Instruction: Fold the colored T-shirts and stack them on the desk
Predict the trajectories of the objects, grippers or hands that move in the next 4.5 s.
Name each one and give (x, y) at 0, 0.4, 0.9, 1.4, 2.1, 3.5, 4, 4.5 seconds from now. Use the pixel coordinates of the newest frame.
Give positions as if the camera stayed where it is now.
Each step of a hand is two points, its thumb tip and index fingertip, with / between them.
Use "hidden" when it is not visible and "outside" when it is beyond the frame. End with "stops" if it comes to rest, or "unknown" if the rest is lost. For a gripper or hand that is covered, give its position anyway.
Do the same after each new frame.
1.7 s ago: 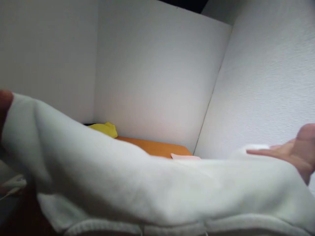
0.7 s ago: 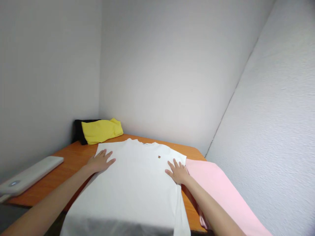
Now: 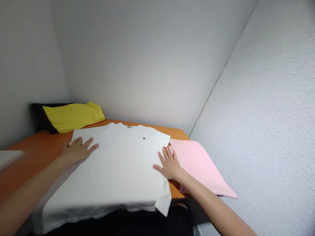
white T-shirt: (119, 170) (119, 167) (123, 168) (131, 172) (98, 184) (105, 173) (107, 170) (109, 172)
left hand: (98, 144)/(92, 138) (160, 196)/(155, 185) (175, 195)/(175, 185) (177, 197)/(177, 194) (50, 227)/(58, 221) unknown
right hand: (153, 165)/(158, 152) (170, 134)/(173, 134) unknown

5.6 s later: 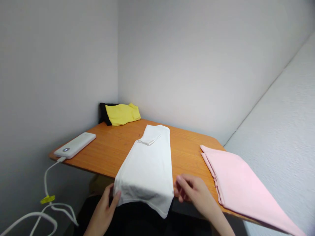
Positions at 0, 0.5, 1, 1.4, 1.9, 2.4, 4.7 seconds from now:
white T-shirt: (149, 165) (147, 184) (157, 158) (154, 159) (166, 179) (269, 139) (268, 196)
yellow T-shirt: (123, 114) (123, 114) (123, 114) (123, 114) (123, 114) (123, 114) (163, 143)
left hand: (118, 192)/(117, 187) (113, 210)/(116, 208) unknown
right hand: (175, 177)/(175, 190) (176, 227)/(161, 218) (189, 151)/(181, 151) (176, 168)/(181, 178) (205, 183)/(195, 176) (314, 146)/(309, 143) (225, 184)/(222, 168)

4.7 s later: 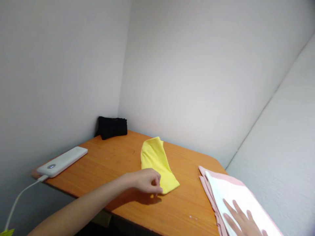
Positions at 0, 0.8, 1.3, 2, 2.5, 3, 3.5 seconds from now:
yellow T-shirt: (157, 163) (176, 229) (186, 230) outside outside (176, 218) (156, 187)
left hand: (159, 191)/(155, 195) (160, 211)/(160, 210) (177, 217)/(177, 205) outside unknown
right hand: (228, 221)/(223, 197) (189, 207)/(192, 196) outside outside outside (284, 166)/(289, 150) (178, 180)/(181, 172)

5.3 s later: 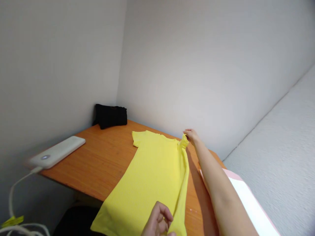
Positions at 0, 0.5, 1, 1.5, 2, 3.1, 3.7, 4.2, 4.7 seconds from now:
yellow T-shirt: hidden (141, 189) (140, 185) (143, 179) (142, 180) (137, 176) (139, 173) (138, 176) (136, 180)

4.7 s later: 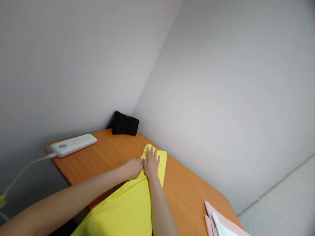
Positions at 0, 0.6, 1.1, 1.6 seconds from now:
yellow T-shirt: (130, 200) (126, 213) (128, 219) outside
left hand: (139, 169)/(146, 165) (85, 208)/(85, 208) outside unknown
right hand: (148, 159)/(148, 150) (145, 157)/(148, 150) outside outside

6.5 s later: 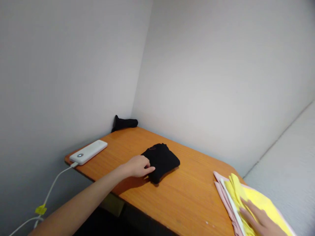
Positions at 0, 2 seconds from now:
black T-shirt with heart print: (160, 161) (197, 211)
left hand: (154, 170)/(148, 173) (160, 133)/(160, 125)
right hand: (242, 212)/(235, 196) (248, 162)/(247, 152)

